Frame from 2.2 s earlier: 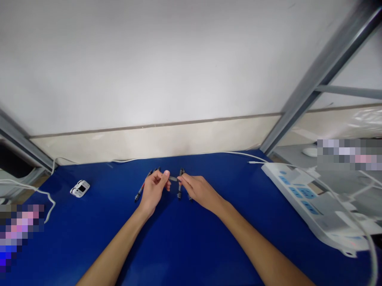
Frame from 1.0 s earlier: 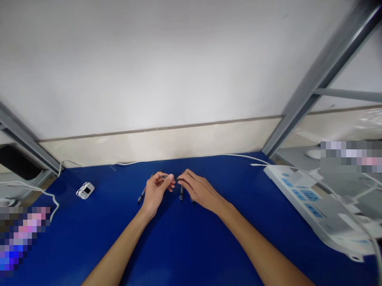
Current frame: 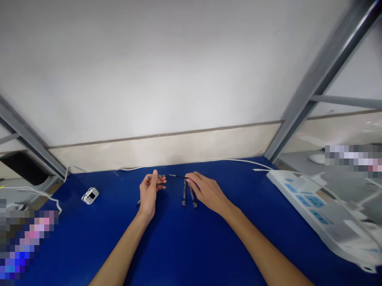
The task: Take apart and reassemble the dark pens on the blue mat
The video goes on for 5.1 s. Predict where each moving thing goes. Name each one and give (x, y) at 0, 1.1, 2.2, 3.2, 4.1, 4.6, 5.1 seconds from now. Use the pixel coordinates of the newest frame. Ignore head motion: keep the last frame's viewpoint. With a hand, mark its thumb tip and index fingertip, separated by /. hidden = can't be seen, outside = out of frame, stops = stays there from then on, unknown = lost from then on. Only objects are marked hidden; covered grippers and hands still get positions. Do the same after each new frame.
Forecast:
dark gel pen with black refill: (183, 177) (179, 184) (180, 184) (184, 180) (222, 180) (223, 180) (226, 179)
left hand: (156, 172)/(160, 176) (177, 183)/(176, 182) (175, 183)/(172, 175) (171, 182)/(171, 180) unknown
right hand: (190, 181)/(185, 178) (186, 188)/(185, 187) (186, 186)/(183, 184) (191, 177)/(188, 176) (221, 159)/(222, 174) (224, 162)/(227, 175) (228, 157)/(226, 172)

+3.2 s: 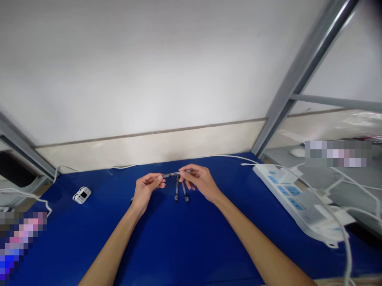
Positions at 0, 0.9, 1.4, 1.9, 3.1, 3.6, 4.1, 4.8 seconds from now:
dark gel pen with black refill: (174, 174) (210, 172) (212, 172) (214, 171) (181, 182) (180, 192) stops
dark gel pen with red refill: hidden (143, 189) (143, 189) (143, 189) (133, 177) (139, 182) (173, 174) (172, 178)
right hand: (182, 172)/(180, 171) (210, 154)/(211, 169) (214, 157)/(216, 169) (217, 153)/(215, 167) (183, 178)/(181, 173) (183, 176)/(180, 168) (180, 180)/(176, 180) (175, 182)/(177, 184)

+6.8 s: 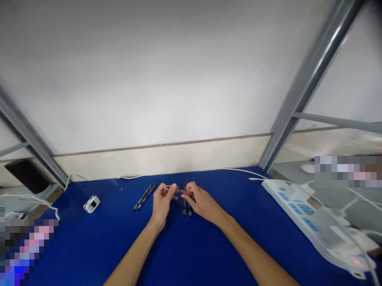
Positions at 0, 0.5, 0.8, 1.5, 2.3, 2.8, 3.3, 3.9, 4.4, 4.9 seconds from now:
dark gel pen with red refill: (181, 191) (178, 189) (178, 185) (182, 189) (182, 188) (182, 190) (183, 191) (185, 192) (184, 192) (189, 187)
left hand: (175, 185)/(173, 192) (169, 182)/(168, 186) (159, 178)/(161, 181) (174, 185)/(175, 184) (177, 187)/(178, 183) (177, 189)/(173, 180) (176, 187)/(177, 186) (177, 188)/(178, 187) (178, 190)/(179, 189) (186, 195)/(184, 195)
right hand: (185, 193)/(186, 191) (187, 192)/(181, 188) (190, 190)/(183, 186) (186, 194)/(185, 189) (186, 191)/(185, 194) (185, 193)/(184, 192) (186, 192)/(185, 191) (186, 193)/(185, 192) (185, 193)/(184, 194) (198, 176)/(196, 178)

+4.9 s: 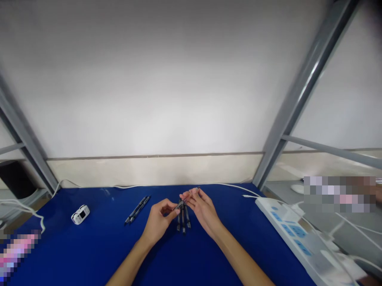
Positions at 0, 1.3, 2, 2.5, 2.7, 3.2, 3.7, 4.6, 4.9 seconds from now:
dark gel pen with red refill: (184, 201) (211, 191) (194, 201) (192, 208) (193, 205) (190, 211) hidden hidden hidden
dark gel pen with clear barrel: (140, 209) (145, 202) (140, 189) (149, 194) (153, 198) (162, 198) (174, 201) stops
left hand: (180, 210)/(178, 210) (146, 199)/(143, 203) (134, 181)/(135, 177) (142, 184)/(145, 182) (147, 186)/(149, 183) (152, 189)/(153, 189) (166, 197)/(165, 189) (168, 199)/(167, 195) (169, 200)/(168, 194)
right hand: (193, 190)/(191, 192) (219, 182)/(210, 185) (189, 201)/(187, 199) (190, 207)/(184, 200) (191, 203)/(186, 197) (189, 206)/(187, 200) (179, 205)/(177, 209) stops

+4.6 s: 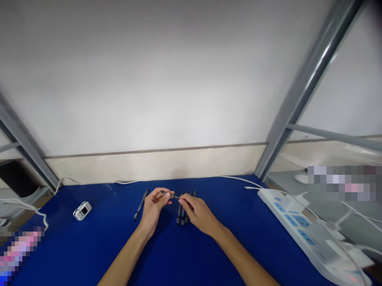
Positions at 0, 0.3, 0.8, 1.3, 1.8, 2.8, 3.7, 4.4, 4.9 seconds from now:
dark gel pen with clear barrel: (175, 196) (175, 195) (177, 197) (173, 193) (173, 192) (175, 196) (177, 198) (177, 203) (177, 204)
left hand: (169, 193)/(168, 189) (170, 194)/(169, 188) (171, 193)/(169, 197) (161, 187)/(161, 190) (157, 186)/(158, 185) (167, 192)/(168, 189) (174, 198)/(174, 194) (176, 204)/(176, 202) (176, 206)/(179, 203)
right hand: (182, 200)/(179, 204) (182, 200)/(181, 202) (182, 199)/(183, 206) (183, 199)/(177, 194) (183, 198)/(177, 193) (181, 201)/(182, 200) (181, 202)/(181, 200) (180, 206)/(181, 205) (181, 204)/(179, 206)

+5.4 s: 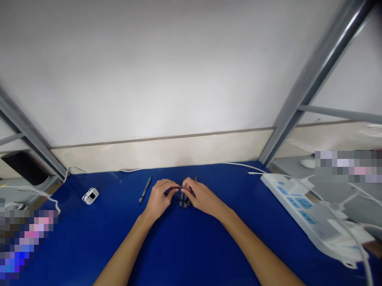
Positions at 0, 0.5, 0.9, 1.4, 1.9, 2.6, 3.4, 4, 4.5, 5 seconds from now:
dark gel pen with clear barrel: (181, 188) (180, 190) (180, 186) (181, 188) (182, 186) (185, 180) (187, 180) (195, 173) (218, 181) (216, 183)
left hand: (179, 189)/(181, 186) (178, 190)/(183, 189) (178, 188)/(181, 185) (179, 187)/(180, 187) (179, 188)/(181, 186) (187, 190)/(185, 192) (186, 189)/(187, 191) (181, 186)/(181, 182) (153, 170)/(154, 170) (152, 180)/(150, 176)
right hand: (185, 189)/(183, 188) (185, 189)/(185, 193) (186, 187)/(182, 189) (184, 189)/(183, 188) (185, 183)/(187, 191) (187, 179)/(184, 170) (187, 179)/(184, 176) (198, 168)/(195, 170) (230, 164)/(228, 177) (226, 165)/(226, 176)

